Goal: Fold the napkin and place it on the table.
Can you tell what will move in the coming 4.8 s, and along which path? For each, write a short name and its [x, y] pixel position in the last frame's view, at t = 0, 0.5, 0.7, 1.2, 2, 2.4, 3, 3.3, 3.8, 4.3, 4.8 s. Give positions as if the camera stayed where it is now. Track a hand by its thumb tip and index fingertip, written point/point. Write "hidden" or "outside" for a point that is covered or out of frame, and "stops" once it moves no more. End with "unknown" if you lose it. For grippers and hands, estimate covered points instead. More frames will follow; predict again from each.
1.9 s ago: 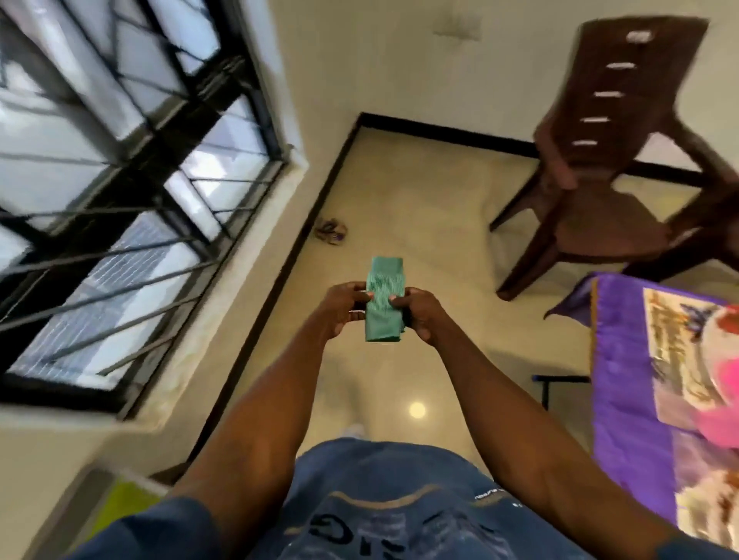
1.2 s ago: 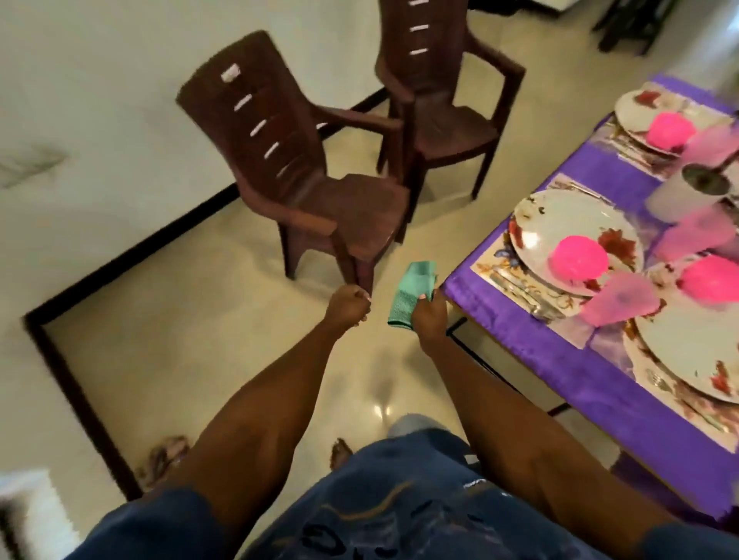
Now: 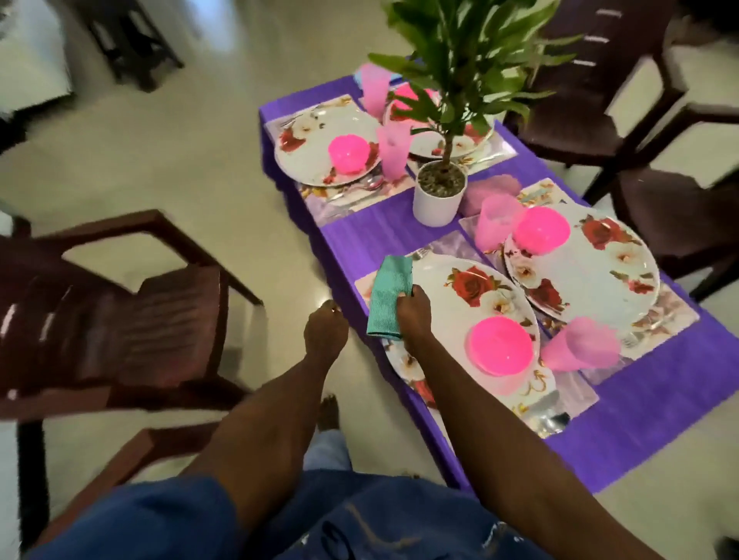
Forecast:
teal folded napkin: [389, 297] [383, 255] [393, 245] [387, 245] [447, 318] [565, 472] [597, 448] [597, 447] [606, 446] stops
left hand: [333, 317]/[338, 313] [330, 246]/[333, 249] [345, 219]/[350, 222] [367, 204]/[368, 211] [415, 264]/[428, 269] [518, 390]/[532, 393] [558, 407]/[566, 409] [564, 415]/[571, 416] [601, 450]/[606, 446] outside outside
right hand: [402, 302]/[395, 299] [384, 257]/[387, 250] [400, 239]/[405, 239] [396, 236]/[406, 237] [448, 319]/[443, 317] [587, 493]/[580, 478] [599, 467]/[619, 464] [589, 481]/[607, 469] [635, 524]/[650, 519] outside outside

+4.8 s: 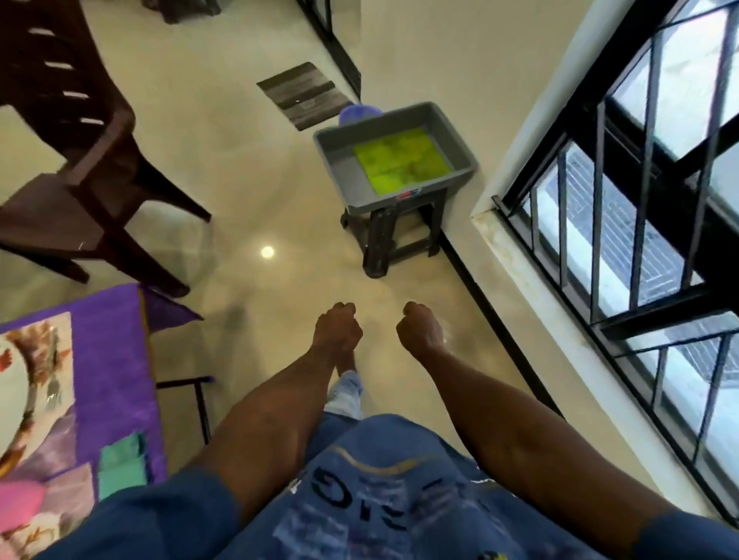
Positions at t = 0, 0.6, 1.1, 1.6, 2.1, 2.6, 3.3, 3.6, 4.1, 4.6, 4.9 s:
lime green napkin: [401, 159] [401, 159] [401, 159] [401, 159] [405, 160] [407, 141] [388, 88] [384, 99] [338, 118] [346, 107] [337, 111]
left hand: [352, 324]/[352, 314] [354, 173]/[355, 172] [378, 127]/[376, 132] [354, 139]/[355, 143] [349, 154]/[364, 152] [364, 125]/[369, 126] [372, 10]/[371, 19] [364, 43]/[358, 43] [326, 53]/[331, 60] [332, 42]/[335, 52] [339, 70]/[340, 73]
right hand: [409, 323]/[405, 318] [409, 180]/[408, 183] [419, 148]/[420, 151] [373, 168]/[377, 175] [377, 187]/[391, 185] [391, 167]/[401, 165] [410, 70]/[416, 73] [399, 89]/[404, 106] [358, 122]/[364, 122] [363, 109]/[364, 111] [348, 95]/[347, 92]

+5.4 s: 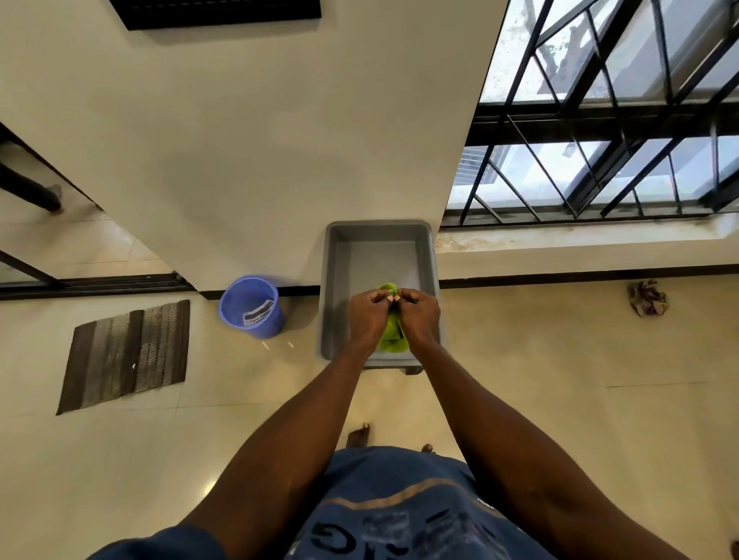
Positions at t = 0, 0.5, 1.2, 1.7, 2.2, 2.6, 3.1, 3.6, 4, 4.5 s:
lime green napkin: [391, 323] [388, 323] [378, 299] [375, 291] [371, 251] [337, 190] [345, 234] [375, 164] [385, 174] [350, 228]
left hand: [388, 297]/[389, 293] [387, 294]/[388, 290] [389, 267]/[389, 272] [365, 256]/[365, 255] [351, 197]/[357, 191] [336, 154]/[342, 150] [327, 152]/[333, 149] [324, 131]/[324, 129] [331, 102]/[331, 107] [317, 147]/[323, 168]
right hand: [399, 299]/[394, 295] [403, 297]/[390, 291] [394, 277]/[383, 279] [410, 283]/[399, 268] [390, 225]/[390, 210] [370, 185]/[380, 166] [373, 187]/[372, 180] [412, 125]/[406, 119] [425, 81]/[435, 85] [379, 213]/[368, 214]

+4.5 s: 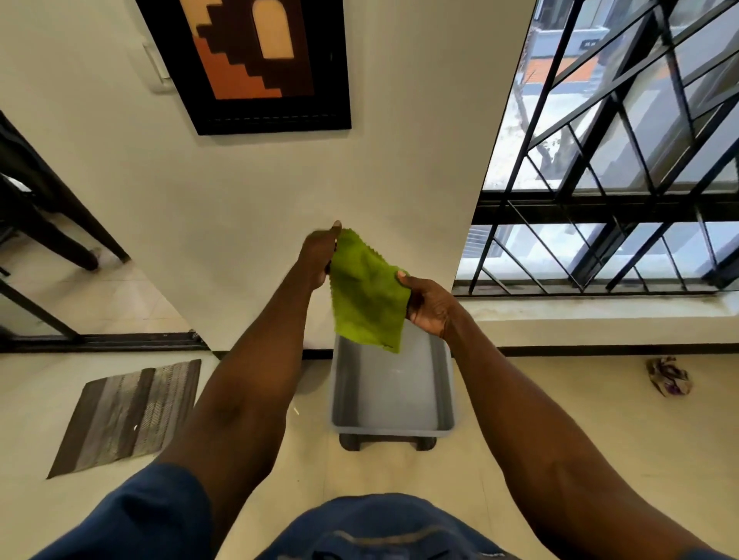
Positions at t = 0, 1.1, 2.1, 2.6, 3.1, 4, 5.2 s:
lime green napkin: [367, 292] [381, 324] [401, 294] [408, 300] [417, 332] [668, 380] outside
left hand: [343, 223]/[346, 240] [357, 303]/[358, 292] [377, 274]/[374, 270] [384, 260]/[381, 269] [408, 314]/[416, 319] [651, 360]/[653, 364] outside
right hand: [395, 280]/[385, 281] [410, 312]/[412, 300] [440, 279]/[442, 281] [443, 271]/[438, 286] [438, 319]/[448, 311] [719, 404]/[732, 415] outside

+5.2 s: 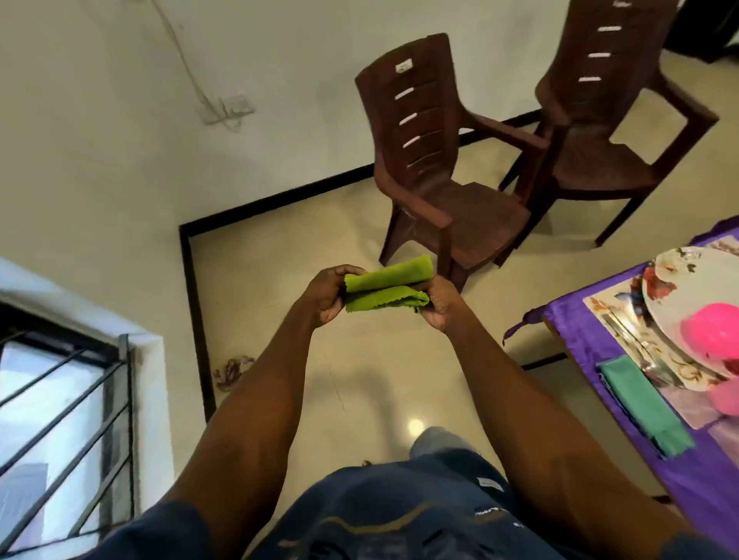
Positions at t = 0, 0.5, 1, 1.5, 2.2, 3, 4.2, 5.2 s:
lime green napkin: [388, 285] [453, 223] [557, 184] [623, 204] [717, 219] outside outside outside
left hand: [357, 282]/[368, 277] [459, 205]/[458, 208] [552, 178]/[568, 171] [650, 182]/[654, 192] outside outside outside outside
right hand: [406, 292]/[399, 277] [478, 191]/[466, 189] [570, 175]/[561, 174] [618, 199]/[618, 198] [714, 206]/[715, 206] outside outside outside

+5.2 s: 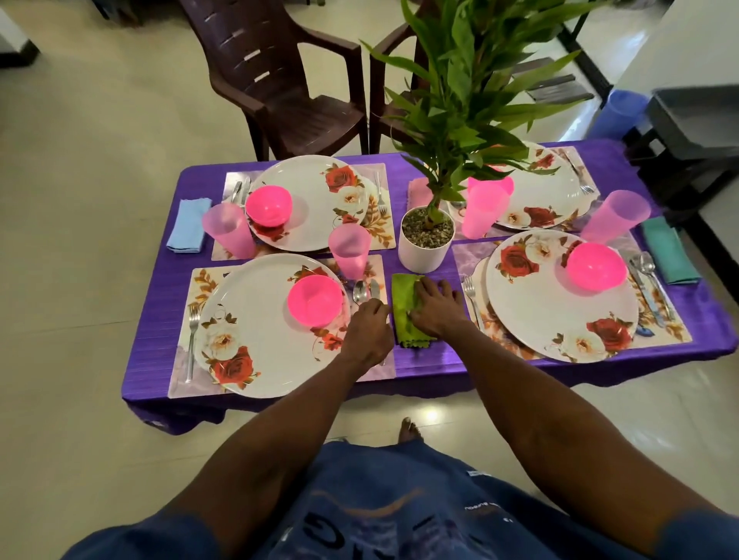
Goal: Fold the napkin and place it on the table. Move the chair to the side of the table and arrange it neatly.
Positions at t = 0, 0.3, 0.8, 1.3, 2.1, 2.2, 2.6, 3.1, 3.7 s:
left hand: [384, 327]/[388, 311] [379, 331]/[383, 315] [410, 335]/[414, 329] [539, 365]/[539, 364] outside outside outside outside outside
right hand: [411, 311]/[420, 282] [411, 309]/[422, 280] [454, 350]/[455, 335] [570, 380]/[575, 369] outside outside outside outside outside

